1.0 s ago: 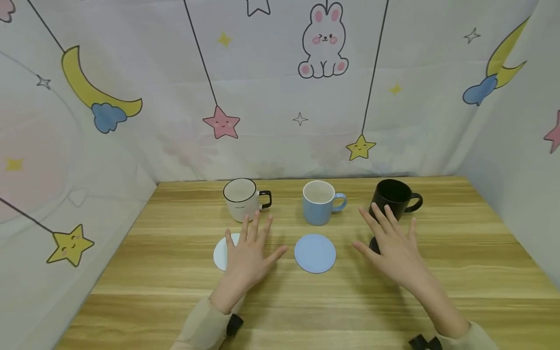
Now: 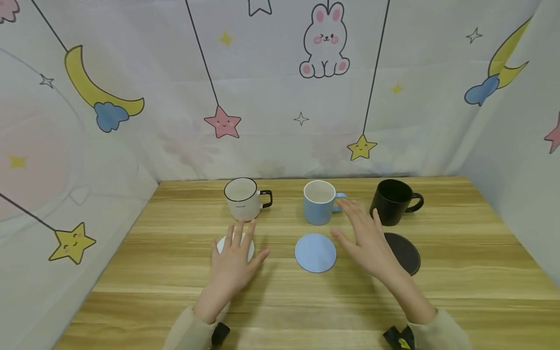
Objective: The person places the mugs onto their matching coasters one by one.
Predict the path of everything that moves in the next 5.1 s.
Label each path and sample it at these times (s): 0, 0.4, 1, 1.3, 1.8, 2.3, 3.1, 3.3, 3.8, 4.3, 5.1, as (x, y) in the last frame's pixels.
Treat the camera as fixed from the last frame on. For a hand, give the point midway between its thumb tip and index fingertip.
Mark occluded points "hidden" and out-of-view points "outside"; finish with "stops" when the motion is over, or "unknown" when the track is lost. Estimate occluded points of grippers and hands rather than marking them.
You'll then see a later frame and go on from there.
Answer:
right hand: (328, 215) (322, 214) (307, 210) (302, 209) (293, 208) (283, 206) (270, 195) (267, 194) (261, 192) (257, 190) (254, 191)

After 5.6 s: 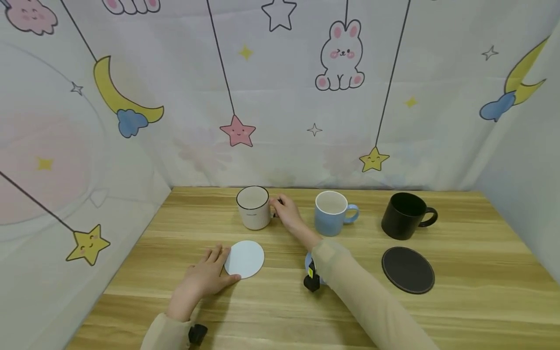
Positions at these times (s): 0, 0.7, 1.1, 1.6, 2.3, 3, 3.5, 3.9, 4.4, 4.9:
white mug with black rim and handle: (255, 207) (255, 207) (254, 208) (254, 210) (252, 211) (251, 212) (254, 213) (253, 216) (252, 222) (249, 228)
right hand: (269, 203) (270, 205) (267, 208) (266, 209) (266, 213) (267, 212) (268, 215) (268, 218) (268, 222) (267, 227)

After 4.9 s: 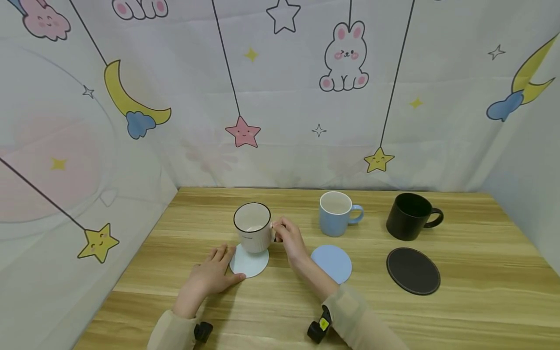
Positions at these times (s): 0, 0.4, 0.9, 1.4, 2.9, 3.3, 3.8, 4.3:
white mug with black rim and handle: (254, 227) (252, 232) (249, 239) (245, 244) stops
right hand: (271, 226) (270, 230) (266, 237) (264, 241) (261, 238) (264, 235) (274, 223) (288, 217)

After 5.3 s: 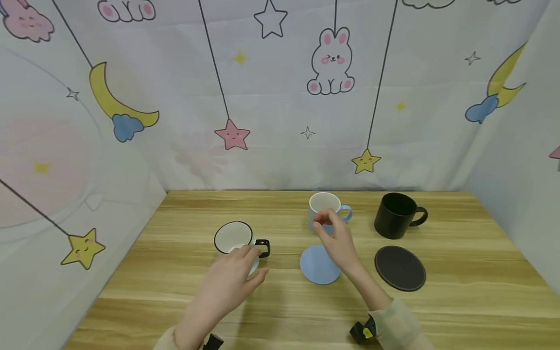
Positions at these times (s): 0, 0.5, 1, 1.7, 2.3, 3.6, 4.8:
left hand: (260, 259) (276, 255) (285, 252) (292, 255) (295, 256) unknown
right hand: (308, 221) (319, 220) (329, 217) (339, 211) (336, 202) (335, 202) (337, 207)

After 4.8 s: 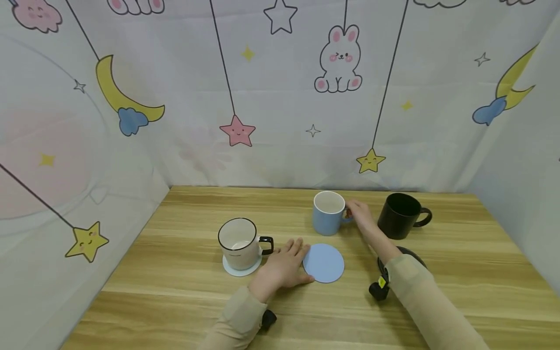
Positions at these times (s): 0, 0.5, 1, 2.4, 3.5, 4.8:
blue mug with white interior: (329, 213) (329, 213) (327, 214) (328, 219) (329, 229) (328, 243)
right hand: (341, 206) (341, 207) (340, 209) (345, 217) (348, 224) (348, 236)

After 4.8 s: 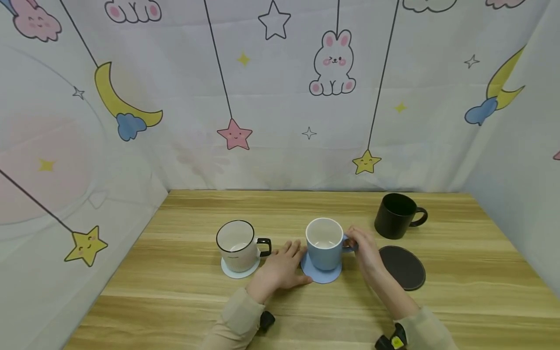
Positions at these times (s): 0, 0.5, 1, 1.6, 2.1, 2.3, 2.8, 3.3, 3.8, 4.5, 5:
right hand: (345, 236) (342, 239) (340, 240) (341, 241) (340, 242) (339, 243) (337, 242) (339, 235) (346, 229) (357, 223) (370, 217)

